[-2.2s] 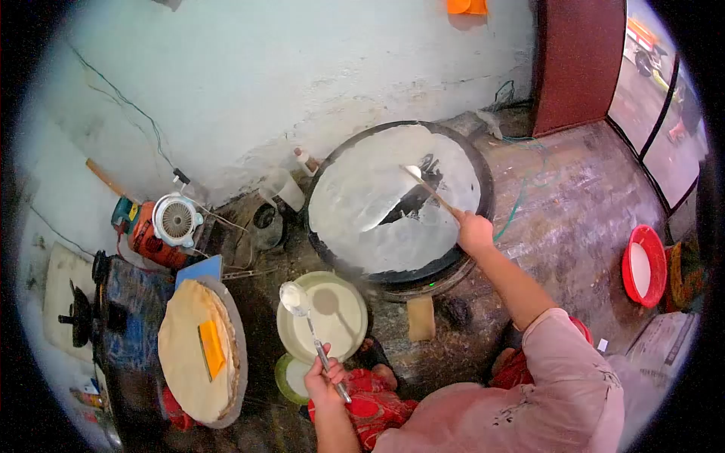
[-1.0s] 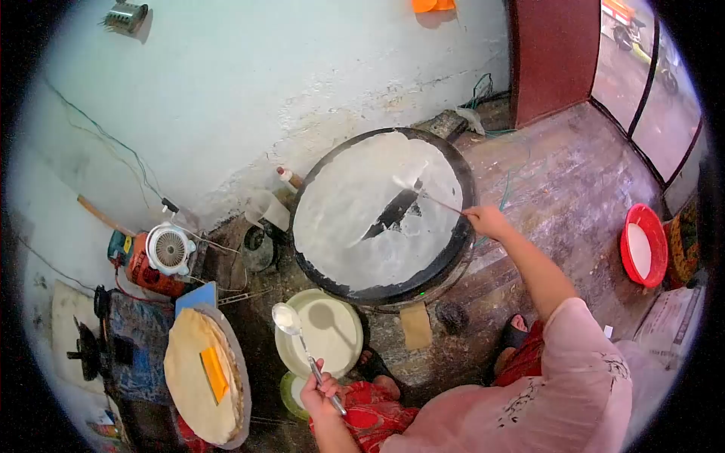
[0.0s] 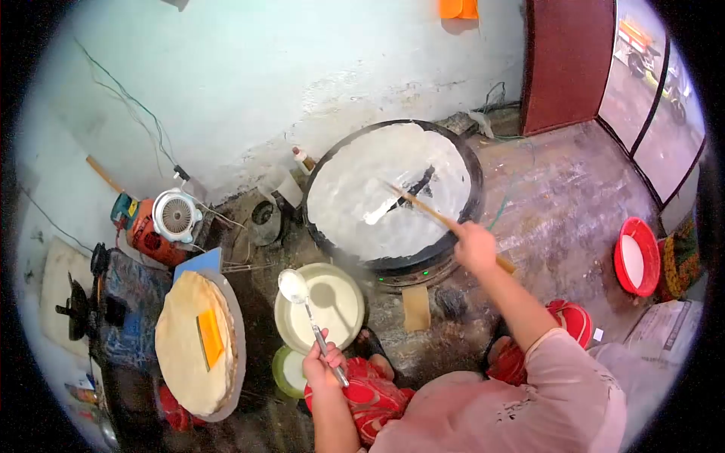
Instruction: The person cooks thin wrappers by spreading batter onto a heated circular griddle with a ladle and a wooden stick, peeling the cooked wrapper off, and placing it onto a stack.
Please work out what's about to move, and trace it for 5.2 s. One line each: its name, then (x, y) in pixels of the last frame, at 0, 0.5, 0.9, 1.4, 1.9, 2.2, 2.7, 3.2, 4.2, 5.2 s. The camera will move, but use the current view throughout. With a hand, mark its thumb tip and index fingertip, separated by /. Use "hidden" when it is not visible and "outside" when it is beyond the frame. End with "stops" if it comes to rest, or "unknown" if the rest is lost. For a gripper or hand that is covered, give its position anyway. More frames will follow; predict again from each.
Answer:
long wooden spreading stick: (447, 223) (428, 237) (463, 220) (481, 212) (466, 236) (447, 247) (434, 260) (369, 267) (422, 272) (460, 235)
metal ladle: (313, 323) (310, 321) (315, 321) (316, 320) (316, 321) (313, 325) (309, 328) (298, 335) (284, 341) (325, 351)
left hand: (315, 341)/(324, 331) (313, 343)/(323, 333) (317, 339)/(326, 330) (317, 339)/(327, 330) (318, 341)/(328, 331) (315, 344)/(324, 334) (311, 349)/(321, 338) (300, 355)/(308, 344) (284, 359)/(292, 349) (313, 356)/(322, 355)
right hand: (456, 243)/(448, 232) (458, 256)/(446, 244) (478, 242)/(471, 225) (492, 222)/(489, 216) (481, 249)/(477, 239) (464, 263)/(462, 253) (456, 275)/(456, 274) (396, 305)/(388, 288) (443, 289)/(440, 279) (476, 257)/(471, 244)

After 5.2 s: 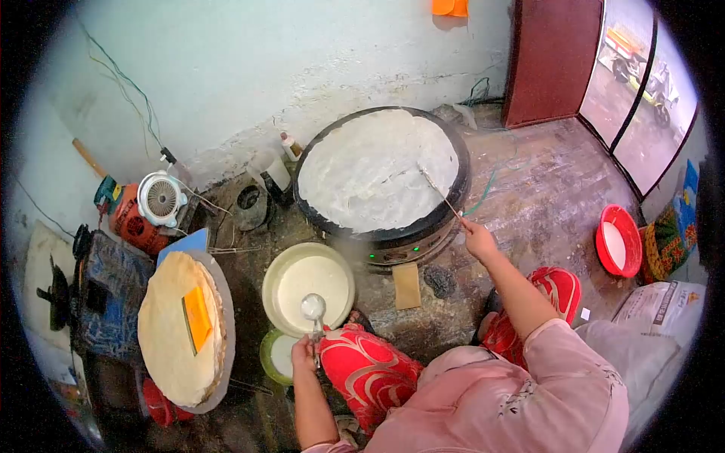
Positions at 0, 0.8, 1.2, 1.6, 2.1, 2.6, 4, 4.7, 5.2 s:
long wooden spreading stick: (451, 207) (435, 215) (423, 259) (402, 234) (315, 324) (312, 337) (313, 326) (330, 285) (330, 285)
green plastic brush: hidden (299, 361) (301, 367) (300, 369) (310, 368) (318, 367) (301, 366) stops
left hand: (305, 335)/(314, 333) (312, 354)/(320, 353) (317, 366)/(326, 367) (316, 374)/(323, 373) (320, 376)/(306, 377) (331, 384)/(331, 385) (314, 384)/(317, 386) (261, 361)/(245, 353) (206, 336)/(201, 329)
right hand: (467, 228)/(461, 216) (456, 243)/(452, 232) (450, 270)/(442, 260) (431, 276)/(426, 250) (334, 317)/(330, 313) (314, 335)/(309, 335) (327, 318)/(311, 320) (357, 302)/(351, 289) (388, 319)/(386, 314)

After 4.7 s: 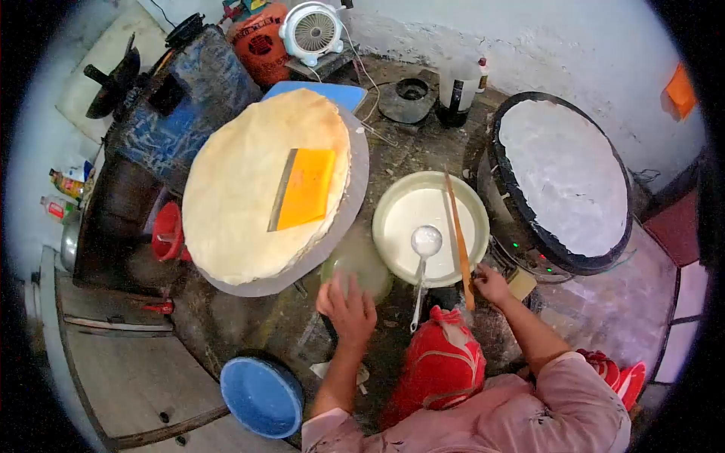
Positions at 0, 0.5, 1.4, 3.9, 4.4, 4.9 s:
orange scraper: (302, 188) (306, 181) (594, 269) hidden (637, 216) (619, 266)
left hand: (366, 294)/(354, 276) (309, 223)/(307, 210) (521, 340)/(528, 310) unknown
right hand: (477, 280)/(480, 263) (493, 319)/(491, 311) (611, 290)/(617, 283) unknown

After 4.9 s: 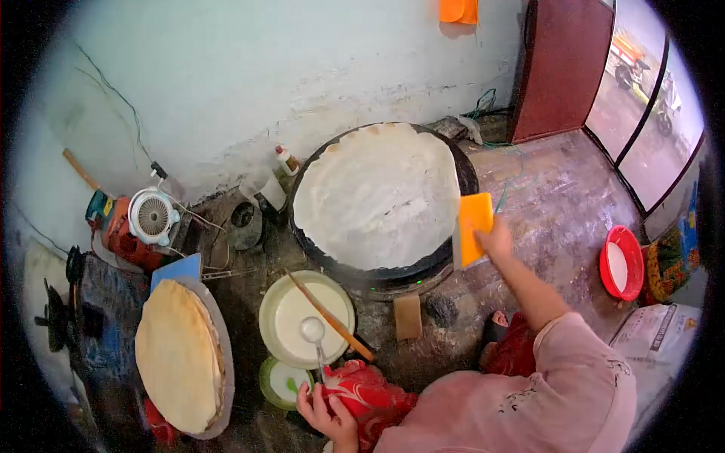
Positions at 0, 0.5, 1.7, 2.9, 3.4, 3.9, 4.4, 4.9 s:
orange scraper: (473, 229) (401, 292) (351, 234) (355, 234) (347, 220) (464, 234) (477, 233) (477, 251)
thin round white wrapper: (377, 196) (377, 196) (377, 196) (376, 176) (376, 169) (385, 183) (378, 166) (391, 176)
left hand: (332, 396)/(318, 386) (328, 404)/(316, 392) (337, 341)/(321, 321) (351, 199)/(348, 197) (356, 193)/(356, 191) (403, 253)/(405, 227) (384, 182)/(381, 183) (408, 240)/(410, 228)
right hand: (477, 234)/(489, 220) (424, 304)/(413, 293) (372, 247)/(368, 232) (343, 257)/(340, 252) (348, 236)/(346, 232) (481, 246)/(473, 232) (502, 242)/(496, 230) (503, 253)/(497, 241)

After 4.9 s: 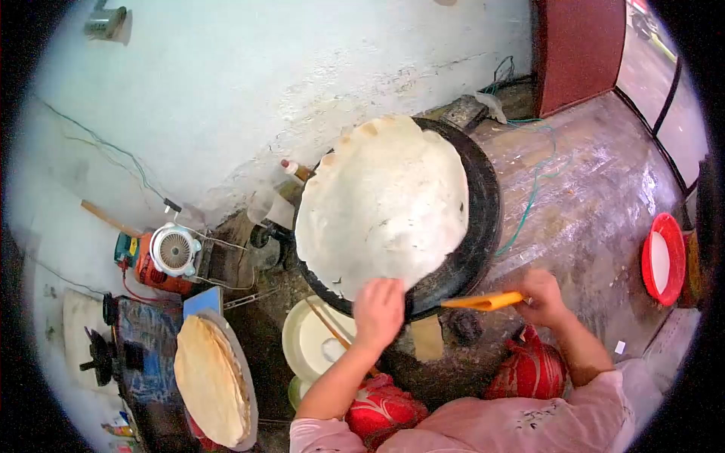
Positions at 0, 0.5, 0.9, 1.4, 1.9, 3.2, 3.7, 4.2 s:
orange scraper: (485, 301) (487, 307) (488, 309) (486, 312) (483, 309) (403, 312) (301, 256) (249, 376)
thin round white wrapper: (382, 206) (386, 214) (386, 214) (380, 214) (377, 221) (267, 310) (276, 337) (173, 384)
left hand: (398, 294)/(399, 281) (320, 253)/(302, 247) (309, 244)/(301, 249) (293, 242)/(293, 240) (390, 310)/(386, 288) (179, 325)/(179, 317) (179, 339)/(179, 336) (152, 433)/(142, 429)
right hand: (519, 301)/(511, 289) (509, 317)/(506, 302) (505, 314)/(505, 301) (506, 317)/(504, 302) (503, 319)/(501, 303) (358, 289)/(351, 233) (224, 248)/(217, 242) (161, 384)/(147, 387)

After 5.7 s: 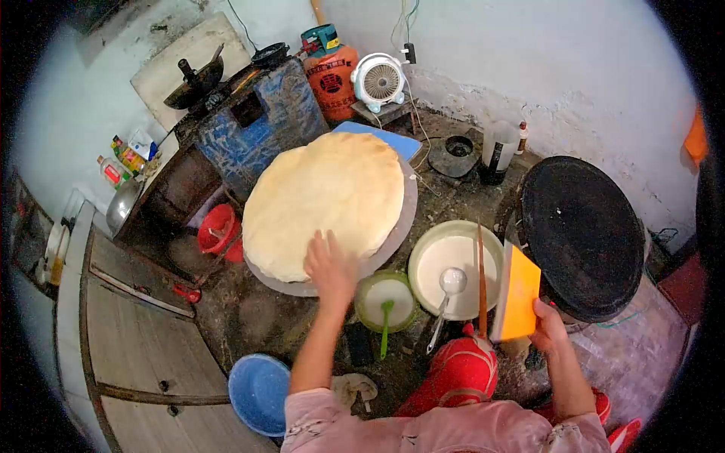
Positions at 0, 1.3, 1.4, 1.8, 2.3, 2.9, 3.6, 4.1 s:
orange scraper: (517, 294) (353, 223) stops
white cloth rag: (355, 391) (348, 388) (346, 389) (372, 388) outside outside hidden hidden
left hand: (360, 262)/(339, 237) (363, 389)/(361, 387) (368, 391)/(367, 389) (357, 387)/(358, 384) outside outside unknown
right hand: (535, 298)/(521, 298) (513, 380)/(509, 383) (514, 381)/(510, 384) (525, 379)/(519, 379) outside/(542, 424) outside/(519, 447) outside outside

